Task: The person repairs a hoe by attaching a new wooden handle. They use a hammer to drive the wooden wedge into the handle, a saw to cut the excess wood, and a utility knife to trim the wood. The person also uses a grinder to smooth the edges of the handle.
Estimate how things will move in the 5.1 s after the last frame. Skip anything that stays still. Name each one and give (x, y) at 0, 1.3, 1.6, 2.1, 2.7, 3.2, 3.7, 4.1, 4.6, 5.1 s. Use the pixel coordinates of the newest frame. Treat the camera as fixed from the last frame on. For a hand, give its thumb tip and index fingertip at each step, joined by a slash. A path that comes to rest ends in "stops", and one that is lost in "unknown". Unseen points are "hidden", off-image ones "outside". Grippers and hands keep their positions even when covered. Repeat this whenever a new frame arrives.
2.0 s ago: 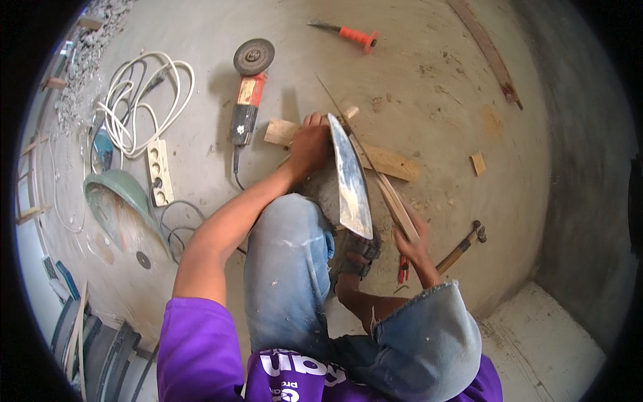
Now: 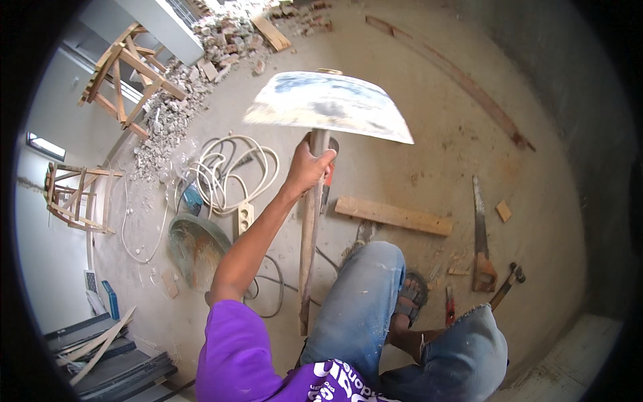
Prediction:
hoe with wooden handle: (321, 136) (241, 311) (245, 321) (216, 306) (102, 224) (86, 214) (266, 295) (248, 307) (255, 299) (263, 306)
bent metal nail: hidden hidden hidden hidden hidden hidden hidden (444, 337) (444, 337) (447, 317)
left hand: (332, 153)/(329, 150) (225, 239)/(217, 234) (231, 249)/(221, 244) (222, 241)/(210, 237) (153, 187)/(147, 179) (154, 220)/(159, 194) (269, 269)/(268, 275) (245, 284)/(250, 301) (248, 286)/(255, 299) (255, 294)/(254, 298)
right hand: (469, 322)/(480, 311) (514, 255)/(517, 235) (516, 259)/(518, 238) (526, 265)/(528, 245) (526, 271)/(528, 250) (521, 302)/(528, 278) (466, 345)/(470, 336) (394, 381)/(396, 381) (438, 339)/(440, 340) (467, 309)/(470, 311)

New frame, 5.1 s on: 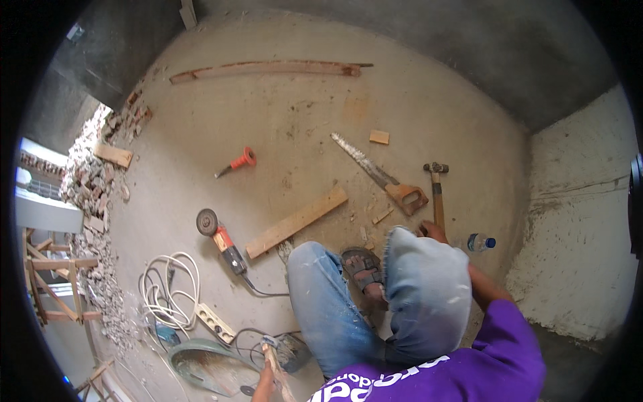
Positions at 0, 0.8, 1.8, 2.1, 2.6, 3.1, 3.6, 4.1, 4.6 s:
hoe with wooden handle: (279, 362) (274, 334) stops
hand saw with wooden handle: (382, 178) (382, 178) (384, 178) (379, 159) (382, 154) stops
ball-peen hammer: (437, 193) (437, 193) (437, 193) (437, 193) (439, 190) (442, 196) (455, 207) (430, 230) (395, 217)
bent metal nail: (412, 251) (381, 223) hidden hidden (353, 215) (360, 217) (365, 210) (369, 202) (366, 195)
left hand: (267, 359)/(270, 361) (327, 230)/(329, 226) (355, 218)/(356, 220) (360, 218)/(362, 220) (354, 218)/(356, 219) (355, 215)/(358, 210) (400, 221)/(398, 218) (366, 208)/(361, 205) (364, 206)/(359, 206)
right hand: (419, 234)/(424, 232) (376, 226)/(377, 223) (407, 217)/(406, 204) (408, 193)/(407, 182) (433, 204)/(442, 190) (438, 204)/(442, 201) (450, 227)/(452, 217) (423, 233)/(425, 239) (392, 222)/(397, 214)

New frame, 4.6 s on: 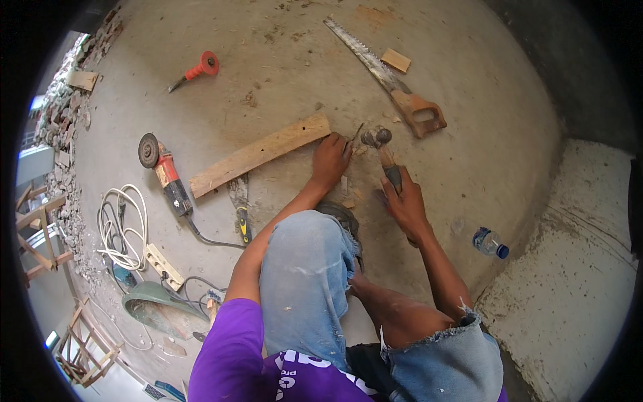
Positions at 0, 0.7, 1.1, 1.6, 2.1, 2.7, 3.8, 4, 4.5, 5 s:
ball-peen hammer: (391, 173) (384, 162) (375, 163) (380, 162) (382, 166) (385, 169) (419, 234) (421, 249) (426, 229) (452, 203)
bent metal nail: (358, 132) (352, 139) (351, 142) (353, 138) (356, 136) (357, 134) hidden hidden (348, 132) (382, 154)
red utility knife: (395, 213) (395, 213) (395, 213) (395, 213) (395, 213) (395, 213) (395, 213) (395, 213) (428, 207) (417, 224)
small thin wooden wedge: (380, 167) (380, 167) (380, 167) (380, 167) (380, 167) (380, 167) (380, 167) (380, 167) (412, 154) (435, 144)
left hand: (352, 146)/(345, 145) (351, 147)/(345, 145) (353, 146)/(345, 146) (352, 147)/(344, 145) (353, 148)/(345, 144) (353, 148)/(345, 144) (341, 128)/(352, 125) (340, 124)/(351, 123) (343, 124)/(352, 126) (375, 158)/(372, 150)
right hand: (386, 181)/(394, 170) (377, 171)/(387, 159) (378, 171)/(389, 163) (378, 172)/(390, 163) (380, 169)/(390, 161) (378, 171)/(388, 164) (390, 236)/(391, 228) (391, 247)/(392, 235) (399, 229)/(398, 222) (425, 199)/(427, 193)

